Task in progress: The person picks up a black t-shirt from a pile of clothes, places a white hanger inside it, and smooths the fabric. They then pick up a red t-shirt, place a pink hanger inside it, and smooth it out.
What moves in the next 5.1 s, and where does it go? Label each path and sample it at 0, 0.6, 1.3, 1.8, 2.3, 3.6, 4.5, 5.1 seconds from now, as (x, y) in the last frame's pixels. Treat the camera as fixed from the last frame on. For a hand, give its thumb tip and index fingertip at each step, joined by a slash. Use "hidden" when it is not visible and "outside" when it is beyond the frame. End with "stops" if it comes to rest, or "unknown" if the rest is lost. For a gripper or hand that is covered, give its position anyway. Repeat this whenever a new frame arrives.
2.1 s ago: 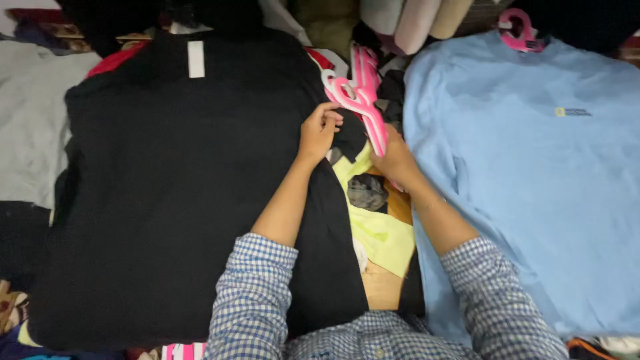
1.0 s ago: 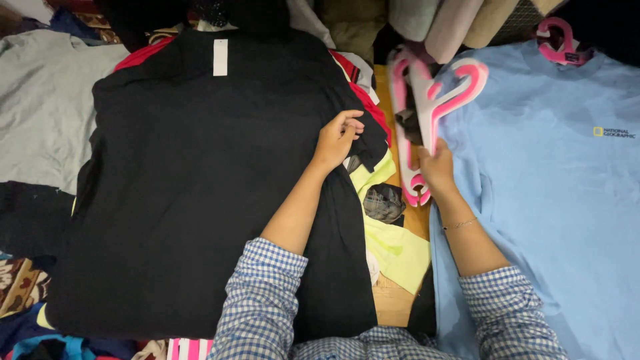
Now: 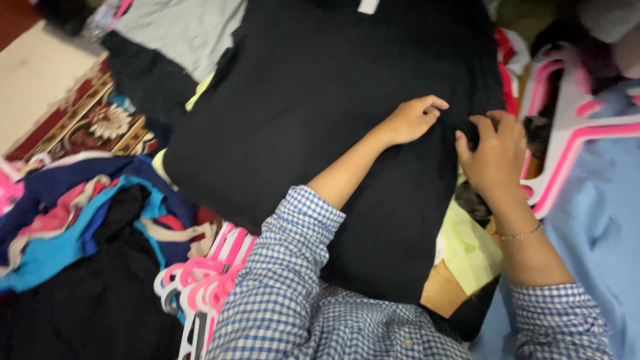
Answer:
black t-shirt: (345, 125) (345, 125) (346, 133) (341, 132) (331, 149) (383, 138) (365, 141) (366, 142)
left hand: (434, 114)/(447, 107) (251, 103)/(254, 88) (232, 67)/(221, 68) (203, 55)/(200, 46) (189, 101)/(189, 73) (260, 31)/(263, 32) (228, 72)/(225, 85) (235, 88)/(217, 110)
right hand: (461, 134)/(474, 117) (440, 127)/(466, 122) (444, 132)/(462, 124) (455, 152)/(453, 132) (476, 185)/(464, 147) (611, 121)/(611, 106) (534, 140)/(552, 131) (529, 139)/(546, 124)

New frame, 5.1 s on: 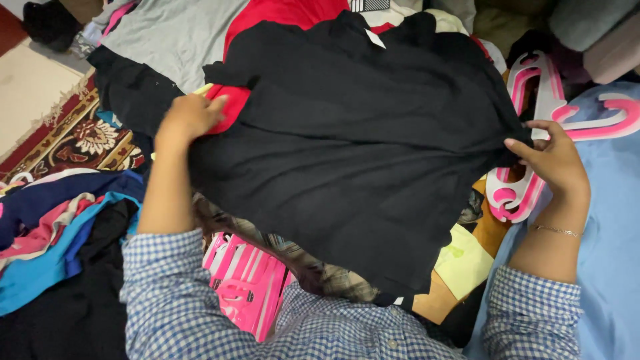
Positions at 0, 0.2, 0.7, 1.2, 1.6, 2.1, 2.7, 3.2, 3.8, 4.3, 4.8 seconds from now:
black t-shirt: (355, 148) (356, 145) (365, 140) (438, 95) (437, 109) (445, 146) (421, 213) (430, 221) stops
white plastic hanger: (548, 112) (548, 112) (548, 112) (548, 112) (548, 112) (548, 112) (548, 112) (548, 112) (548, 112) (582, 102) (589, 98)
left hand: (226, 99)/(209, 121) (264, 84)/(238, 110) (249, 37)/(247, 58) outside outside/(285, 24) (270, 119)/(273, 129) (285, 175)/(271, 189) (351, 144)/(334, 127) (481, 168)/(487, 166) (484, 196)/(491, 189) (485, 205)/(501, 194)
right hand: (509, 141)/(524, 126) (525, 129)/(529, 125) (581, 110)/(588, 101) outside outside outside (551, 311)/(560, 326) (582, 253)/(573, 239) (536, 165)/(537, 170) (527, 174)/(550, 180) (537, 164)/(551, 171)

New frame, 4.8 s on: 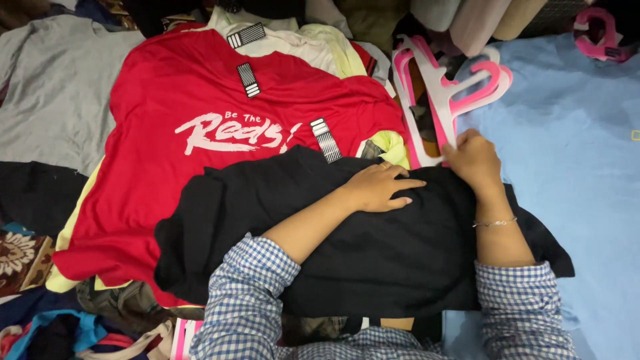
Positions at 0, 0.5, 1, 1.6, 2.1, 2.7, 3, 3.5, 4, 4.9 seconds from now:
white plastic hanger: (438, 98) (453, 93) (482, 108) (436, 116) (440, 108) (431, 105) (425, 104) (425, 102) (503, 126) (476, 141)
left hand: (409, 201)/(421, 184) (408, 203)/(421, 185) (406, 200)/(413, 180) (407, 198)/(410, 184) (407, 198)/(411, 184) (407, 197)/(409, 184) (407, 197)/(409, 184) (406, 198)/(408, 184) (404, 197)/(410, 179) (356, 122)/(366, 113)
right hand: (443, 145)/(458, 147) (485, 130)/(503, 106) (557, 136)/(568, 106) (434, 158)/(442, 122) (447, 133)/(448, 119) (425, 140)/(429, 119) (416, 137)/(422, 131) (420, 129)/(421, 121) (561, 154)/(543, 147) (542, 169)/(523, 161)

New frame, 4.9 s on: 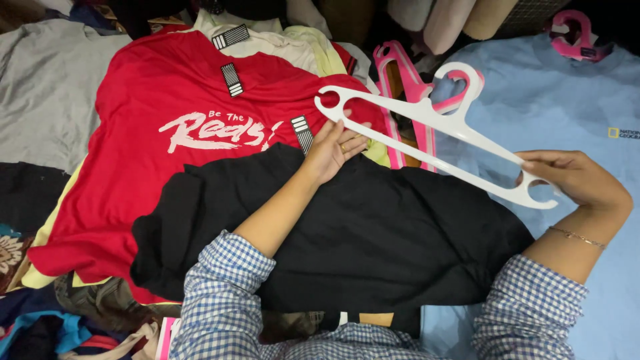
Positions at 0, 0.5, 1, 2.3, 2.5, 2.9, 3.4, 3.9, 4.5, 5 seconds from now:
black t-shirt: (342, 232) (342, 232) (342, 232) (339, 236) (338, 237) (335, 237) (332, 242) (327, 245) (324, 242) (334, 237)
white plastic hanger: (440, 128) (431, 117) (420, 114) (398, 136) (391, 136) (370, 143) (340, 149) (317, 156) (300, 153) (301, 154)
left hand: (341, 121)/(351, 112) (343, 126)/(351, 119) (334, 120)/(343, 112) (267, 145)/(272, 150) (254, 149)/(280, 149) (264, 140)/(285, 140) (288, 137)/(294, 138) (293, 137)/(299, 138) (289, 138)/(294, 133) (285, 163)/(278, 144)
right hand: (524, 166)/(507, 158) (430, 169)/(451, 115) (430, 167)/(449, 101) (418, 181)/(417, 119) (409, 183)/(409, 122) (389, 191)/(388, 133) (357, 194)/(357, 143) (330, 200)/(329, 155) (304, 197)/(304, 152) (313, 199)/(311, 182)

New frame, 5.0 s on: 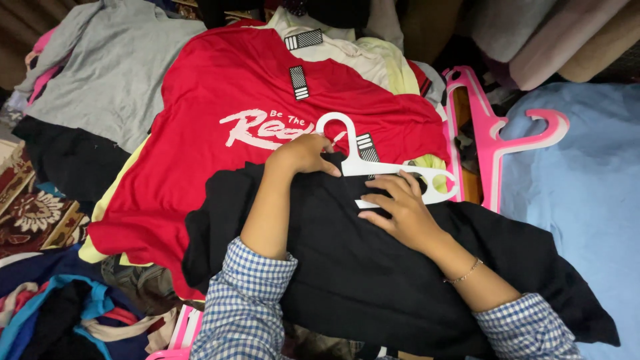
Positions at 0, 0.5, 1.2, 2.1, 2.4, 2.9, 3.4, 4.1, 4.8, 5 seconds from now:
white plastic hanger: (358, 168) (359, 162) (362, 167) (358, 160) (356, 163) (357, 174) (368, 170) (369, 169) (378, 169) (379, 169)
left hand: (338, 174)/(332, 153) (341, 158)/(335, 151) (341, 175)/(336, 156) (342, 173)/(338, 140) (338, 179)/(335, 163) (337, 187)/(340, 162) (356, 173)/(351, 163) (356, 170)/(347, 163) (345, 161)/(336, 157) (348, 159)/(339, 157)
right hand: (363, 216)/(364, 199) (359, 217)/(353, 206) (372, 214)/(376, 208) (433, 210)/(446, 197) (449, 205)/(459, 198) (446, 203)/(456, 190) (427, 199)/(447, 195) (416, 194)/(425, 177) (435, 184)/(436, 177) (425, 189)/(430, 171)

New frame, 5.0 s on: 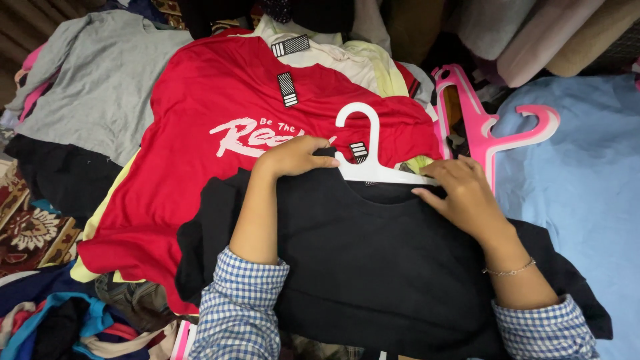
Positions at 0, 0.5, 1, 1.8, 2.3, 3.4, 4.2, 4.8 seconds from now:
black t-shirt: (385, 265) (385, 263) (385, 265) (384, 263) (382, 267) (377, 262) (384, 241) (392, 248)
white plastic hanger: (370, 172) (369, 173) (379, 185) (373, 180) (373, 177) (384, 164) (375, 141) (394, 145)
left hand: (339, 163)/(330, 161) (335, 163)/(335, 147) (353, 172)/(349, 169) (346, 166)/(341, 167) (346, 164)/(340, 166) (328, 170)/(322, 159) (319, 157)/(310, 150) (335, 159)/(330, 146)
right hand: (417, 189)/(422, 171) (450, 189)/(445, 184) (424, 185)/(421, 183) (389, 231)/(387, 181) (392, 231)/(386, 181) (408, 199)/(422, 150) (539, 296)/(525, 275) (500, 318)/(503, 299)

